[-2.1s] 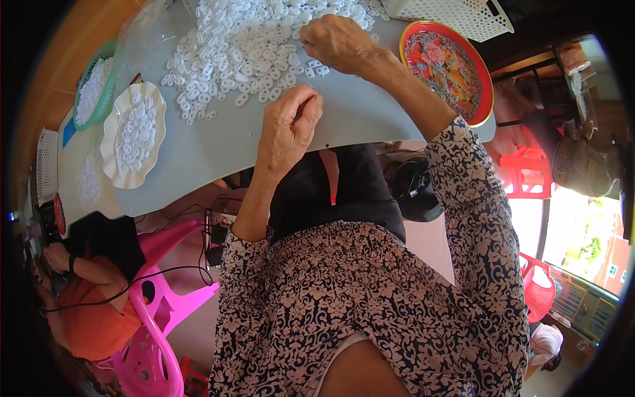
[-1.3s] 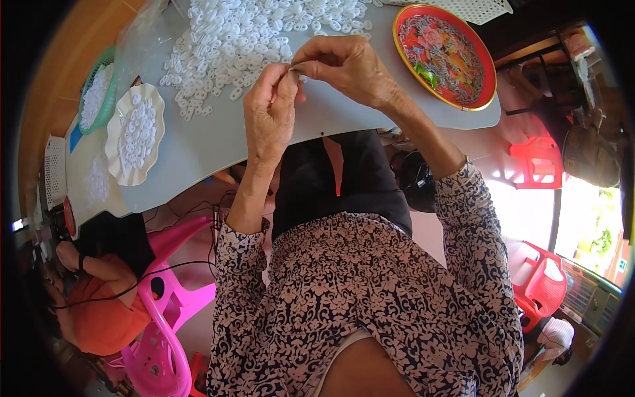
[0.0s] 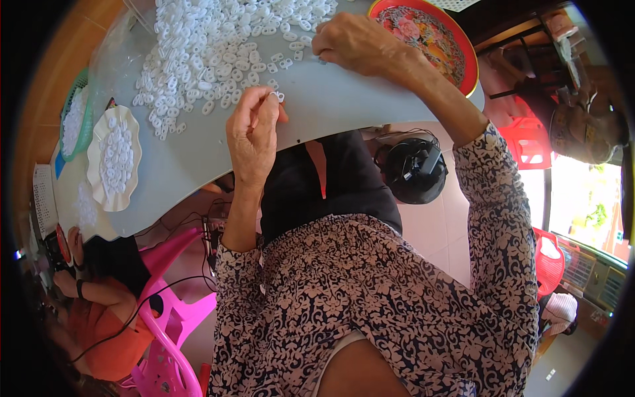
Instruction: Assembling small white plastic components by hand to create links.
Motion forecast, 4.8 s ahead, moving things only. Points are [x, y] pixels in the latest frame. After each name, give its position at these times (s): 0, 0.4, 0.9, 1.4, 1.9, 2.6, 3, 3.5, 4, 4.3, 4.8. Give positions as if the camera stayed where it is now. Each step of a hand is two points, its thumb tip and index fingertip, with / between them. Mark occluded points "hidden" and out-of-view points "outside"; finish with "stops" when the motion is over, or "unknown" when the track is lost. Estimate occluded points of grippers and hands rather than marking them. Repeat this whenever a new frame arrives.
white oval plastic link piece: [278, 96] [278, 95] [279, 96] [278, 92] [282, 97] [291, 98] [288, 97] [289, 99] [284, 96] [291, 90] [298, 84]
left hand: [274, 97]/[276, 95] [274, 96]/[275, 95] [275, 96]/[278, 95] [270, 93]/[278, 95] [277, 95]/[281, 97] [285, 97]/[289, 100] [285, 99]/[286, 102] [288, 100]/[289, 104] [283, 95]/[287, 94] [277, 91]/[283, 92] [290, 45]/[289, 40]
right hand: [324, 46]/[330, 48] [321, 46]/[325, 45] [312, 46]/[313, 40] [292, 83]/[286, 81] [288, 83]/[282, 70] [294, 91]/[290, 89] [291, 88]/[293, 90] [290, 89]/[291, 90] [288, 94]/[286, 92] [296, 86]/[294, 84] [301, 83]/[298, 84]

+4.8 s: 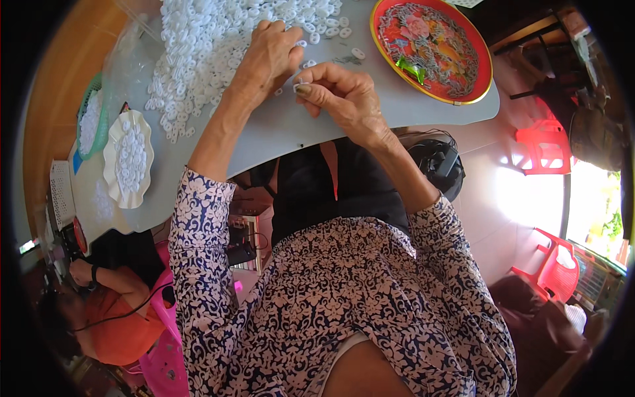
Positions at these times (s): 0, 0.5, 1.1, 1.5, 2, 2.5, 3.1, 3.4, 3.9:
white oval plastic link piece: hidden [289, 73] [292, 74] [292, 72] [291, 72] [301, 80] [297, 81] [300, 86] [304, 92]
left hand: [295, 48]/[294, 43] [279, 70]/[290, 78] [285, 71]/[286, 73] [285, 70]/[289, 72] [287, 70]/[291, 74] [296, 78]/[289, 87] [287, 79]/[291, 81] [290, 80]/[291, 84] [294, 86]/[293, 96]
right hand: [302, 88]/[300, 88] [307, 82]/[301, 74] [308, 86]/[302, 74] [307, 86]/[303, 72] [308, 87]/[303, 71] [307, 87]/[301, 70] [299, 94]/[295, 73] [297, 99]/[300, 81] [298, 104]/[308, 90]

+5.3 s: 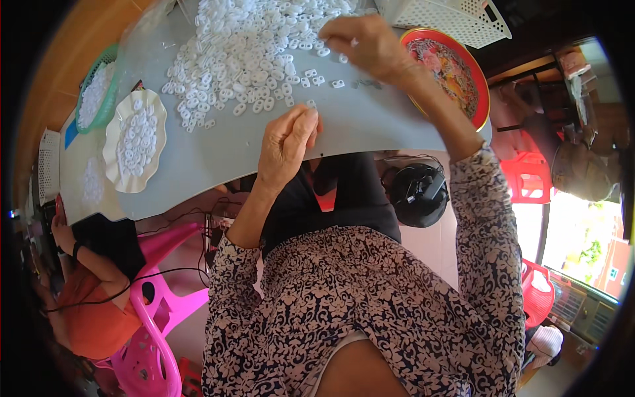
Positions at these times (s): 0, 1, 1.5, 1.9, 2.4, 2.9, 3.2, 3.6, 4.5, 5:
white oval plastic link piece: [311, 104] [311, 105] [306, 86] [311, 103] [311, 105] [316, 107] stops
left hand: [309, 111]/[310, 136] [313, 111]/[314, 129] [306, 89]/[311, 88] [305, 101]/[311, 104] [307, 106]/[311, 104] [311, 108]/[315, 108] stops
right hand: [331, 39]/[326, 34] [318, 72]/[314, 68] [316, 83]/[312, 83] [326, 92]/[325, 91] [360, 56]/[356, 52] [368, 60]/[368, 60] [369, 56]/[367, 54] [371, 58]/[369, 55] [329, 101]/[323, 96] [327, 98]/[324, 87]

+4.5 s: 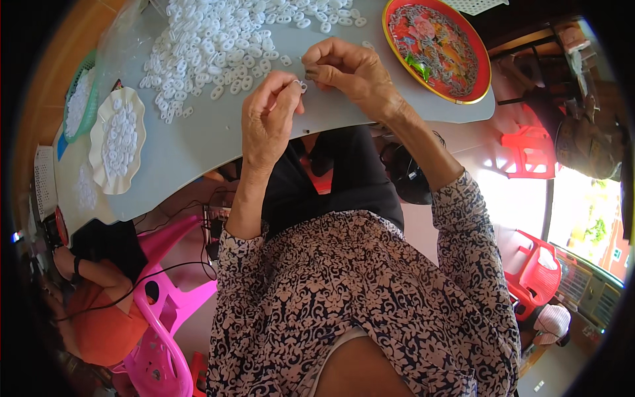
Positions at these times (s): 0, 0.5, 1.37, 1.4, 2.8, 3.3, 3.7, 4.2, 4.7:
white oval plastic link piece: [301, 86] [301, 84] [304, 86] [303, 87] [294, 76] [309, 59] [308, 65] [302, 72] [301, 79]
white oval plastic link piece: hidden hidden hidden hidden [265, 52] [288, 61] [294, 65] [293, 60] [299, 63]
left hand: [296, 86]/[300, 88] [296, 84]/[299, 87] [302, 83]/[304, 88] [302, 83]/[305, 87] [260, 58]/[265, 45] [280, 69]/[282, 56] [290, 72]/[291, 72] [283, 56]/[294, 65] [291, 57]/[291, 72]
right hand: [311, 75]/[305, 70] [308, 72]/[305, 60] [304, 80]/[305, 82] [303, 79]/[305, 81] [299, 74]/[299, 78] [313, 57]/[304, 59] [315, 60]/[305, 62] [309, 69]/[305, 60] [312, 76]/[307, 58]

